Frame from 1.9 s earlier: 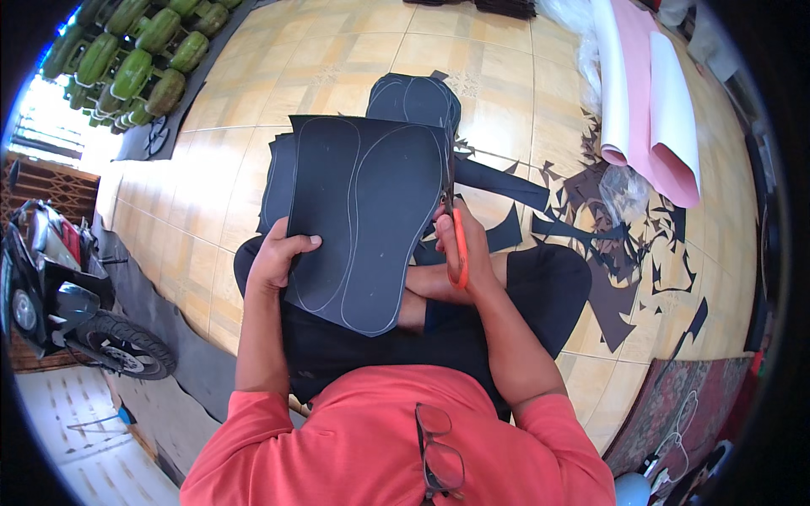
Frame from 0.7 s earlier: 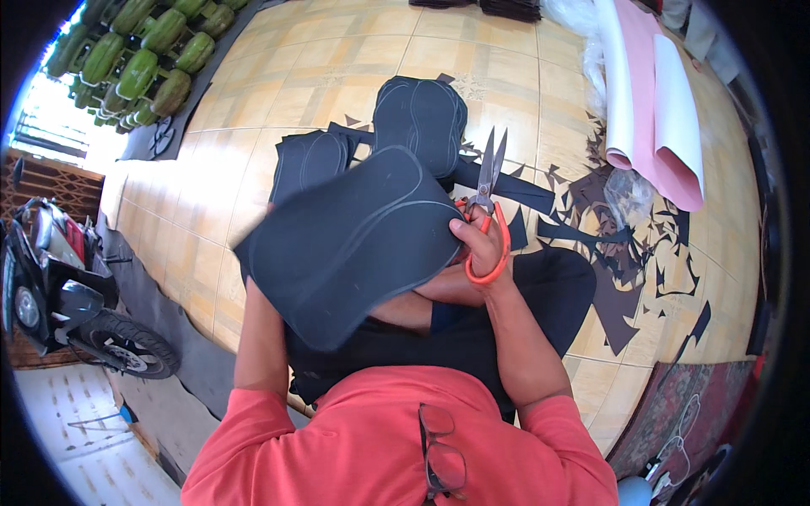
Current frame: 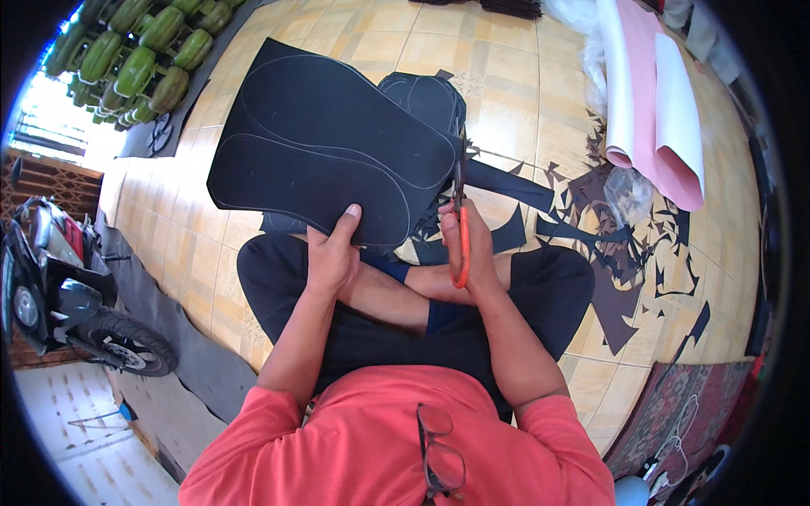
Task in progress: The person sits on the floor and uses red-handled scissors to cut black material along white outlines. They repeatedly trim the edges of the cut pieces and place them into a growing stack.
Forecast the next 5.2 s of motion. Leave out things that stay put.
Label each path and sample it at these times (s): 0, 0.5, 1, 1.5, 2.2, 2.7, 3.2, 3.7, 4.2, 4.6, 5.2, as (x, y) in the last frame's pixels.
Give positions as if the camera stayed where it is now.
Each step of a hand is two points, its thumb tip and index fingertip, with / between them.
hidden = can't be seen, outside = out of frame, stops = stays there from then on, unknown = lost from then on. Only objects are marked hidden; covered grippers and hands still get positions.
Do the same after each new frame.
red-handled scissors: (459, 202) (452, 211) (443, 217) (454, 211) (442, 217) (456, 207) (479, 193) (460, 196) (455, 195) (456, 190) (448, 206)
black sheet with white outlines: (329, 149) (227, 178) (220, 168) (359, 220) (321, 223) (334, 195) (413, 107) (407, 118) stops
black sheet with white outlines: (289, 164) (289, 164) (289, 164) (289, 164) (289, 164) (289, 164) (289, 164) (289, 164) (297, 177) (301, 177) (276, 150)
left hand: (356, 210)/(342, 180) (334, 201)/(326, 176) (303, 184)/(304, 168) (323, 230)/(321, 216) (306, 237)/(310, 218) (307, 227)/(314, 204) (368, 158)/(364, 156) (324, 168)/(310, 166) (307, 215)/(283, 201) (278, 186)/(268, 183) (335, 211)/(325, 181)
right hand: (446, 215)/(447, 215) (443, 226)/(443, 242) (438, 226)/(440, 252) (442, 220)/(445, 224) (434, 230)/(448, 248) (451, 218)/(449, 241) (477, 193)/(462, 222) (442, 207)/(457, 218) (440, 211)/(460, 219) (440, 207)/(458, 222) (440, 219)/(438, 225)

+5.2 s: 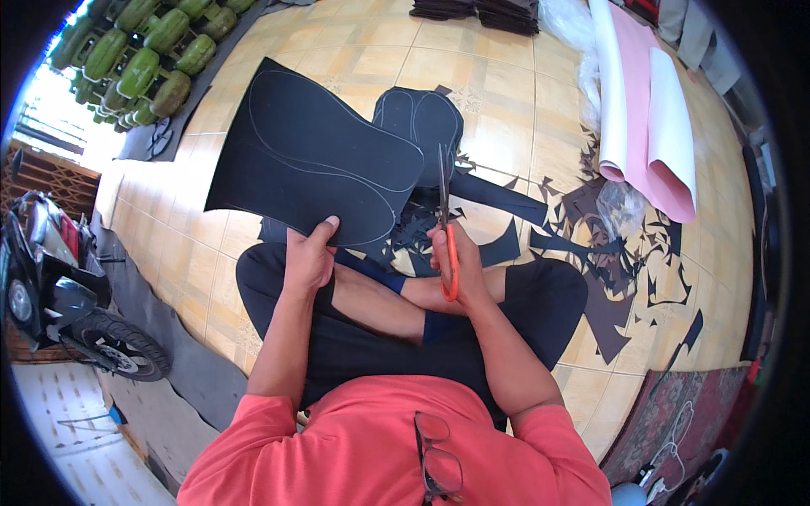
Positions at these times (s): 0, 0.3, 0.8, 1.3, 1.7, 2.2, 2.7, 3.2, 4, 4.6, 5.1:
red-handled scissors: (445, 219) (450, 216) (446, 221) (432, 232) (450, 220) (449, 221) (444, 229) (479, 214) (453, 219) (448, 223) (433, 232)
black sheet with white outlines: (314, 158) (356, 169) (323, 181) (294, 183) (339, 200) (354, 233) (320, 242) (346, 260) (322, 180) (310, 178) (303, 167)
left hand: (336, 221)/(327, 192) (344, 233)/(338, 204) (332, 231)/(325, 201) (308, 219)/(306, 193) (307, 241)/(313, 215) (309, 263)/(316, 234) (292, 258)/(300, 236) (285, 220)/(316, 224) (357, 238)/(347, 212) (341, 228)/(334, 202) (311, 201)/(310, 184)
right hand: (437, 231)/(435, 237) (436, 229)/(441, 236) (435, 234)/(443, 249) (427, 243)/(433, 259) (441, 232)/(440, 240) (439, 235)/(448, 248) (439, 240)/(446, 258) (455, 234)/(452, 234) (442, 229)/(440, 232) (437, 235)/(444, 253) (428, 246)/(439, 262)

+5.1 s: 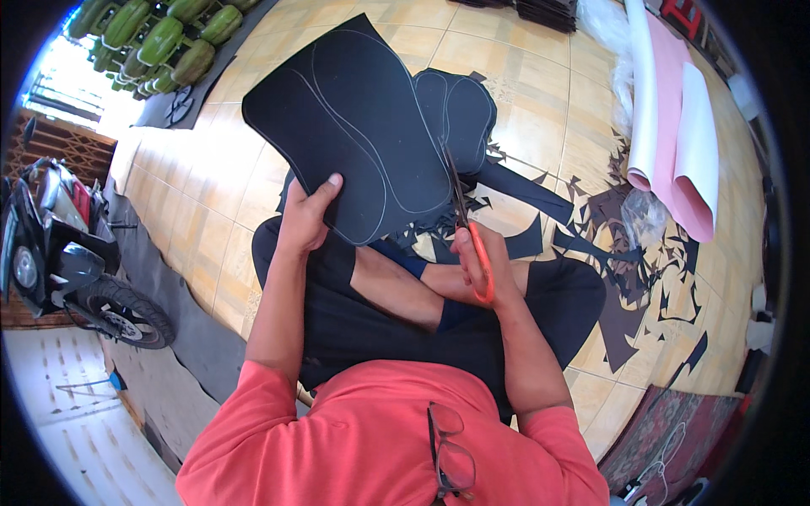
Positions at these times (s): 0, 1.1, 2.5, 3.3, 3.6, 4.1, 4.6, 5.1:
red-handled scissors: (462, 219) (473, 216) (497, 194) (483, 201) (487, 196) (482, 195) (505, 201) (538, 196)
black sheet with white outlines: (354, 133) (372, 206) (445, 124) stops
black sheet with white outlines: (329, 152) (329, 152) (329, 152) (332, 165) (332, 162) (335, 116) (357, 136) (434, 117)
left hand: (339, 175)/(339, 157) (334, 212)/(336, 199) (395, 148)/(394, 133) (322, 194)/(304, 191) (315, 195)/(297, 182) (298, 143)/(297, 135) (301, 154)/(298, 138) (336, 147)/(334, 130)
right hand: (456, 232)/(465, 250) (463, 229)/(474, 246) (490, 199)/(478, 225) (473, 205)/(469, 234) (473, 202)/(472, 231) (468, 202)/(468, 229) (493, 199)/(484, 228) (525, 198)/(506, 218)

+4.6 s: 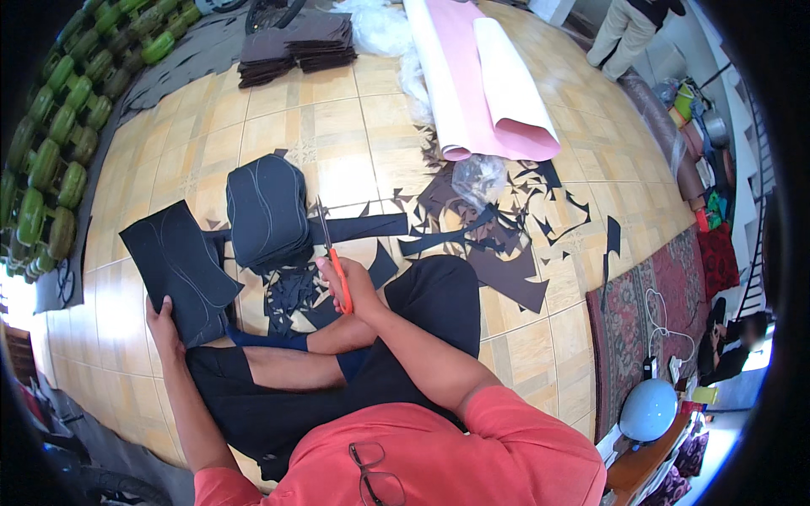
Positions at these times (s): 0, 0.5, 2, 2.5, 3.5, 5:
red-handled scissors: (332, 250) (352, 231) (479, 147) (455, 156) (321, 272) (326, 265)
black sheet with white outlines: (181, 272) (201, 244) (250, 227) (238, 230) (190, 232) (244, 299)
left hand: (167, 297)/(160, 284) (185, 280)/(179, 266) (231, 266)/(225, 251) (225, 267)/(217, 252) (196, 280)/(176, 263) (213, 323)/(209, 300)
right hand: (319, 256)/(329, 282) (340, 240)/(339, 264) (470, 141)/(465, 171) (443, 153)/(437, 183) (313, 285)/(317, 288) (320, 273)/(322, 275)

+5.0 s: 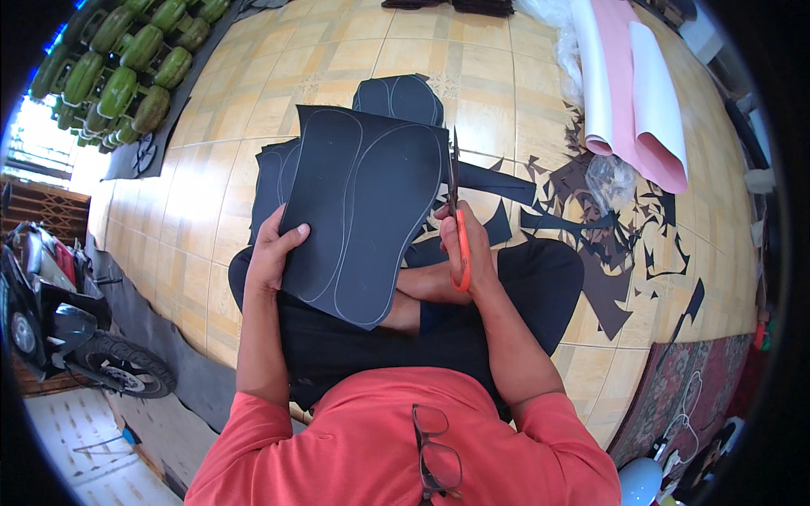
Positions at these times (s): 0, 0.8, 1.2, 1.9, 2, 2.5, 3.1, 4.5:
red-handled scissors: (454, 207) (452, 211) (462, 204) (448, 210) (445, 211) (440, 214) stops
black sheet with white outlines: (356, 213) (353, 230) (324, 241) (303, 161) (296, 160) (285, 166) (287, 158) (320, 227)
left hand: (308, 227)/(309, 202) (303, 241)/(307, 213) (282, 236)/(295, 213) (346, 211)/(330, 188) (339, 212)/(322, 188) (326, 212)/(314, 188) (299, 192)/(298, 177) (297, 236)/(301, 221)
right hand: (448, 214)/(444, 216) (444, 218)/(444, 230) (455, 216)/(443, 232) (435, 222)/(430, 225) (434, 221)/(432, 223) (432, 227)/(436, 239) (430, 233)/(429, 248) (434, 230)/(445, 250)

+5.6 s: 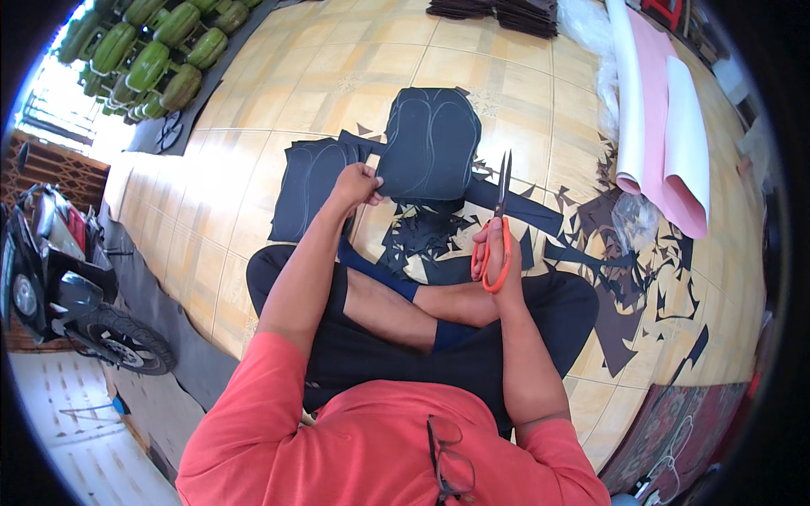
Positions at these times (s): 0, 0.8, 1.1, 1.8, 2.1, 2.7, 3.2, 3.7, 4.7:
red-handled scissors: (500, 215) (505, 217) (509, 210) (463, 232) (469, 229) (462, 235) (455, 242) (472, 234) (477, 236)
black sheet with white outlines: (311, 185) (325, 187) (324, 188) (315, 179) (351, 189) (338, 189) (339, 185) (377, 249) (349, 252)
left hand: (382, 179)/(376, 176) (320, 211)/(301, 204) (300, 203)/(279, 197) (345, 223)/(335, 194) (359, 239)/(354, 217) (342, 223)/(341, 203) (322, 213)/(320, 187) (328, 255)/(338, 230) (307, 256)/(326, 234)
right hand: (498, 219)/(479, 242) (501, 215)/(484, 240) (504, 211)/(486, 235) (452, 243)/(453, 247) (455, 242)/(460, 248) (458, 248)/(459, 263) (456, 255)/(451, 271) (461, 248)/(463, 246) (471, 252)/(466, 267)

